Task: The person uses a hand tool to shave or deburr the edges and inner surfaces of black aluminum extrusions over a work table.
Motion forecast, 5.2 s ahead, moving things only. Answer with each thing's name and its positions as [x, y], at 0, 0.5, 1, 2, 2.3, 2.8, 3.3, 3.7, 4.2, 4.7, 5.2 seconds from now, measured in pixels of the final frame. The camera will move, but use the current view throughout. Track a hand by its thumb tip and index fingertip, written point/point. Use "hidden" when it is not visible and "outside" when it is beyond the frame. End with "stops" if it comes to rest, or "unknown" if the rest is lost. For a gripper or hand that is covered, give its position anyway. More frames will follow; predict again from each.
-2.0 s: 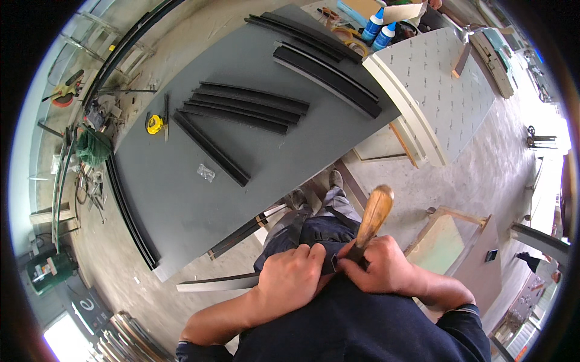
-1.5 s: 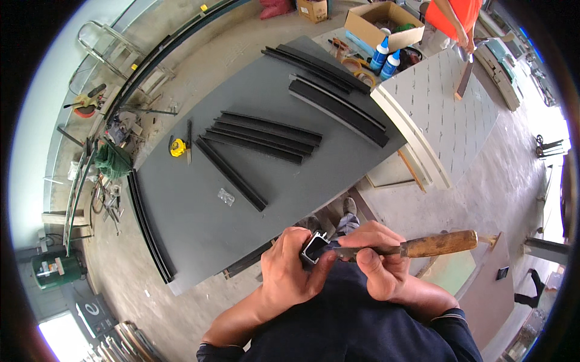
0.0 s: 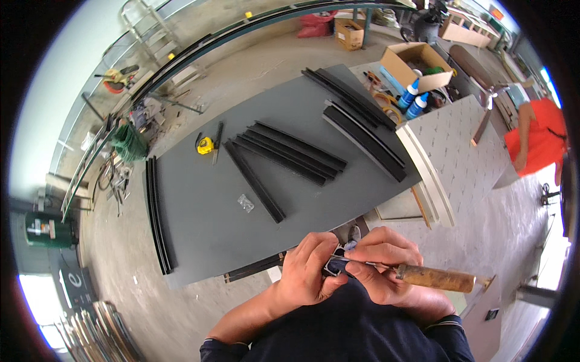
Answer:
wooden-handled chisel: [405, 273] [383, 244] [311, 245] hidden hidden [296, 259] [314, 265] [320, 275] [332, 281] [303, 295] [318, 219]
black aluminum extrusion: [324, 263] [293, 276] [264, 299] [263, 313] [254, 315] [237, 325] [236, 317] [242, 318] stops
left hand: [349, 278]/[334, 241] [336, 285]/[323, 255] [320, 257]/[305, 245] [291, 257]/[277, 257] [288, 267]/[271, 265] [284, 282]/[259, 286] [296, 285]/[266, 285] [304, 285]/[276, 285] [306, 289]/[275, 288] [303, 288]/[282, 284] [311, 291]/[278, 292]
right hand: [344, 270]/[347, 260] [334, 283]/[326, 273] [301, 260]/[303, 251] [264, 269]/[266, 264] [260, 278]/[264, 275] [267, 287]/[258, 282] [280, 284]/[270, 277] [289, 294]/[279, 287] [300, 293]/[290, 288] [294, 282]/[278, 278] [298, 241]/[294, 247]

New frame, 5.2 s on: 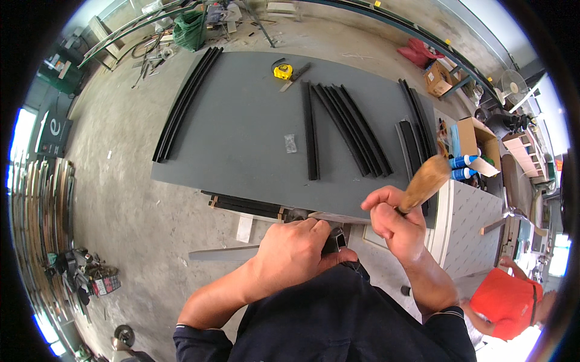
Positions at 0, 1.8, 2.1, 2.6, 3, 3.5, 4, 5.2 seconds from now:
wooden-handled chisel: [412, 197] hidden hidden hidden [388, 205] [412, 209] [384, 264] [425, 224]
black aluminum extrusion: [257, 252] [315, 284] [335, 283] [343, 286] [218, 319] [296, 183] [341, 218] [319, 208]
left hand: [352, 259]/[316, 244] [357, 266]/[349, 257] [377, 264]/[370, 261] [360, 261]/[348, 264] [123, 312]/[133, 285] [156, 131]/[166, 130] [189, 137]/[198, 135] [371, 242]/[375, 212]
right hand: [383, 205]/[369, 208] [344, 256]/[340, 256] [364, 249]/[363, 251] [384, 239]/[383, 239] [366, 231]/[362, 230] [398, 229]/[385, 217] [380, 262]/[386, 250] [408, 237]/[402, 237]

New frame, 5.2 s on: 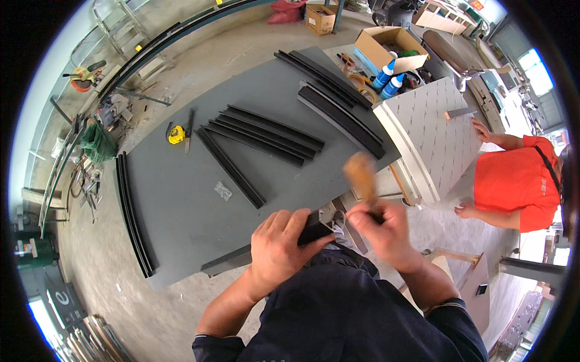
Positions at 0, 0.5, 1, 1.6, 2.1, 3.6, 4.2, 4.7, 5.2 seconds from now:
wooden-handled chisel: [366, 190] [392, 223] [404, 300] [376, 236] [396, 227] [396, 256] [394, 239] [394, 244] [413, 265]
black aluminum extrusion: [258, 251] [275, 291] [282, 308] [277, 285] [276, 292] [277, 288] [278, 283] [279, 279] [291, 278]
left hand: [327, 241]/[309, 216] [341, 295]/[332, 272] [343, 304]/[334, 279] [336, 287]/[326, 276] [339, 291]/[330, 279] [338, 291]/[328, 280] [340, 290]/[331, 281] [337, 291]/[331, 280] [352, 288]/[341, 268]
right hand: [355, 217]/[351, 218] [363, 254]/[352, 250] [364, 312]/[357, 304] [353, 275]/[346, 265] [366, 258]/[361, 252] [354, 283]/[359, 276] [362, 273]/[363, 266] [367, 269]/[361, 259] [377, 277]/[376, 267]

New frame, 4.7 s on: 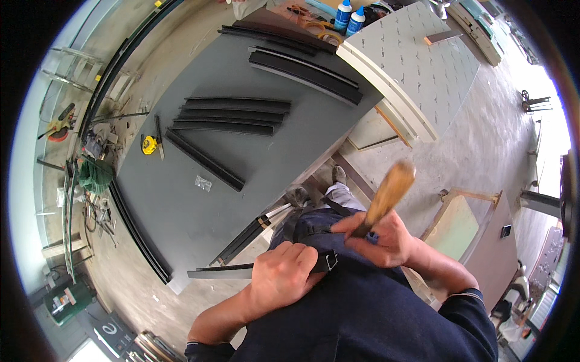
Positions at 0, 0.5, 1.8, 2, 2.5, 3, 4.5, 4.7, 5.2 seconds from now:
wooden-handled chisel: [379, 208] [408, 231] [387, 262] [389, 270] [384, 193] [386, 207] [340, 163] [313, 161] [294, 104]
black aluminum extrusion: [252, 270] [264, 267] [238, 271] [236, 272] [240, 269] [245, 269] [236, 222] [247, 171] [288, 99]
left hand: [322, 271]/[309, 262] [336, 267]/[318, 247] [328, 263]/[307, 251] [330, 261]/[305, 251] [331, 260]/[304, 251] [308, 255]/[304, 223] [310, 226]/[314, 211] [342, 218]/[352, 206] [307, 191]/[300, 170]
right hand: [350, 244]/[339, 233] [365, 250]/[359, 241] [341, 260]/[337, 250] [344, 263]/[340, 258] [343, 224]/[332, 210] [343, 252]/[333, 247] [342, 192]/[332, 194] [321, 172]/[313, 183] [305, 111]/[314, 108]

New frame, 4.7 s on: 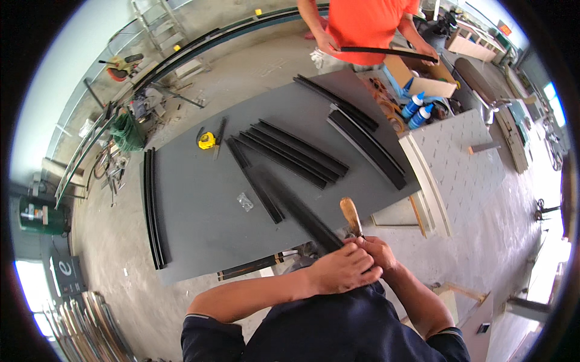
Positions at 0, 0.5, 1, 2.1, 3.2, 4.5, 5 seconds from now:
wooden-handled chisel: [354, 224] [348, 169] [332, 152] [296, 235] [376, 285] [385, 282] [380, 308]
black aluminum extrusion: [299, 212] [343, 159] [310, 139] [321, 141] stops
black aluminum extrusion: [255, 180] [255, 180] [253, 179] [280, 244] [259, 323] [264, 318] [266, 319]
left hand: [365, 276]/[377, 270] [334, 246]/[336, 227] [276, 224]/[270, 229] [277, 272]/[271, 238] [340, 319]/[323, 298] [340, 322]/[323, 300] [336, 323]/[321, 296]
right hand: [358, 235]/[347, 242] [356, 179]/[362, 178] [338, 155]/[342, 152] [286, 250]/[283, 241] [341, 311]/[341, 306] [342, 297]/[346, 293] [339, 315]/[341, 313]

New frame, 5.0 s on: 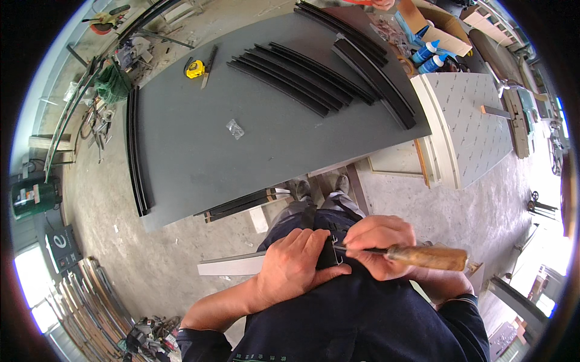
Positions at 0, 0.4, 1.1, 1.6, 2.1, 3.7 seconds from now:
wooden-handled chisel: [401, 253] [411, 226] [395, 236] [392, 245] [401, 247] [417, 238]
black aluminum extrusion: [258, 262] [276, 258] [265, 260] [260, 261] [257, 258] [361, 236]
left hand: [342, 271]/[326, 235] [345, 266]/[336, 225] [349, 254]/[329, 239] [345, 257]/[321, 242] [344, 257]/[318, 242] [365, 255]/[363, 239]
right hand: [349, 260]/[354, 257] [357, 241]/[362, 236] [350, 242]/[349, 235] [347, 251]/[345, 245] [347, 254]/[348, 244] [399, 256]/[395, 248]

